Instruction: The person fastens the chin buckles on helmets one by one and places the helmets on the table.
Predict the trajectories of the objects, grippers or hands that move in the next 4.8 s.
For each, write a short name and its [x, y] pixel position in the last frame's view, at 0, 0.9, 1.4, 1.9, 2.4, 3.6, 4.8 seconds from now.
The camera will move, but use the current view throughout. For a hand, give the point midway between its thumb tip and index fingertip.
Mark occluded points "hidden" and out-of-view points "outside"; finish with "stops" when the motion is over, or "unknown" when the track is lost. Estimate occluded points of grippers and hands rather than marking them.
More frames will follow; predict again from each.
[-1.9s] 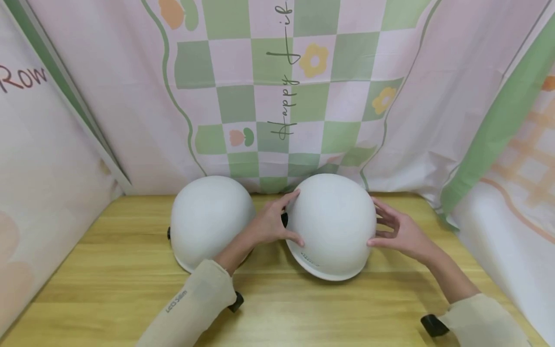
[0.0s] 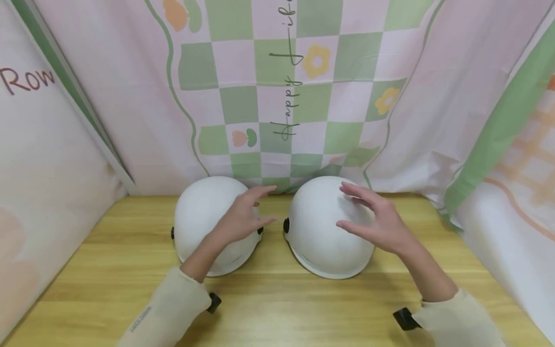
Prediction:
left hand: [288, 202] [222, 199] [204, 203] [197, 205] [197, 207] [187, 203] [193, 196]
right hand: [351, 204] [291, 215] [274, 217] [262, 212] [261, 214] [259, 203] [251, 189]

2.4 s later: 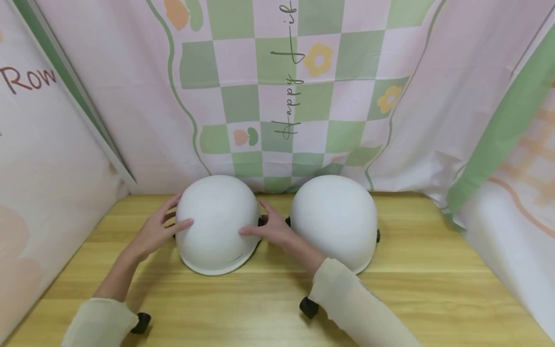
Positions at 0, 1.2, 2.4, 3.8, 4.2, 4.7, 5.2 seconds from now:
white helmet: [219, 225] [216, 217] [209, 214] [184, 211] [179, 213] [177, 220] [185, 222]
left hand: [198, 205] [188, 202] [194, 194] [162, 182] [151, 188] [151, 200] [159, 207]
right hand: [262, 212] [260, 202] [252, 187] [264, 225] [266, 238] [265, 236] [272, 203]

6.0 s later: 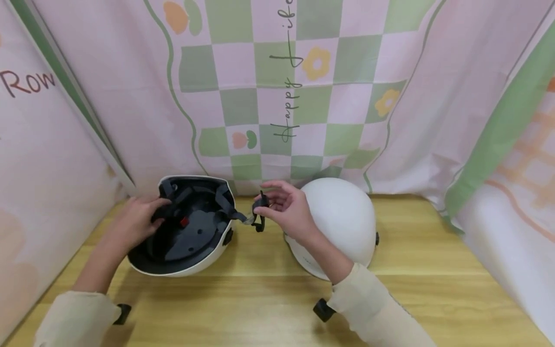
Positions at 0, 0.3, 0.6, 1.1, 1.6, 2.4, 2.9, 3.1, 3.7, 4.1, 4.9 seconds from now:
left hand: [178, 211] [186, 219] [191, 220] [192, 212] [192, 212] [190, 212] [190, 213] [190, 213] [191, 213] stops
right hand: [269, 199] [260, 208] [252, 211] [230, 215] [218, 218] [212, 216] [209, 216] [210, 214] [214, 212] [213, 211] [210, 215]

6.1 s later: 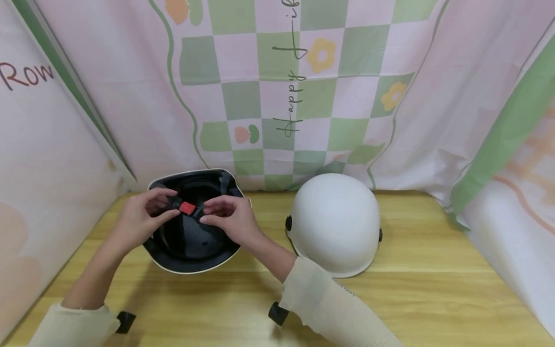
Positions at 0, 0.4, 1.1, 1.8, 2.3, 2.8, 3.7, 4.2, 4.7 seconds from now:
left hand: [190, 203] [173, 200] [164, 199] [164, 200] [166, 197] [168, 196] [159, 208] [159, 203] unknown
right hand: [214, 211] [216, 213] [219, 217] [243, 182] [246, 192] [251, 195] [258, 202] [261, 209] [257, 219]

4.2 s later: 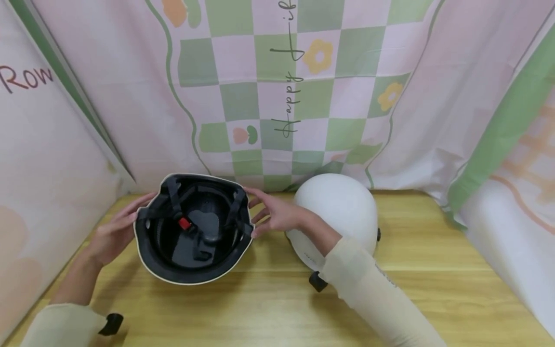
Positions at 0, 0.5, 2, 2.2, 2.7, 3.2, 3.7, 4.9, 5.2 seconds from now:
white helmet: [194, 228] [191, 225] [194, 226] [195, 226] [197, 228] [199, 230] [202, 229] [208, 222] [208, 223]
right hand: [260, 209] [256, 219] [256, 241] [257, 239] [236, 191] [214, 179] [222, 179] [259, 190] [260, 193]

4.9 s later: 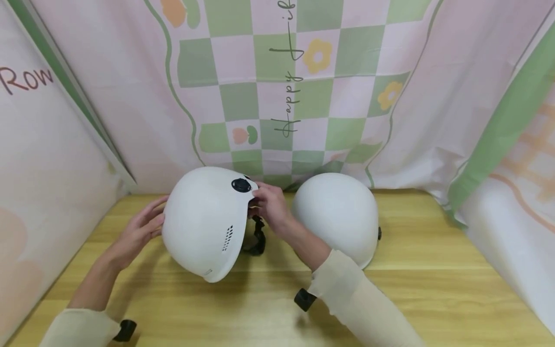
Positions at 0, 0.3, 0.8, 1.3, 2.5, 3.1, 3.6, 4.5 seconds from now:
white helmet: [208, 223] [208, 223] [213, 224] [223, 228] [221, 234] stops
left hand: [180, 206] [180, 206] [185, 210] [193, 217] [192, 217] [195, 217] [197, 217] [200, 216]
right hand: [259, 190] [261, 193] [270, 187] [271, 189] [265, 208] [261, 209] stops

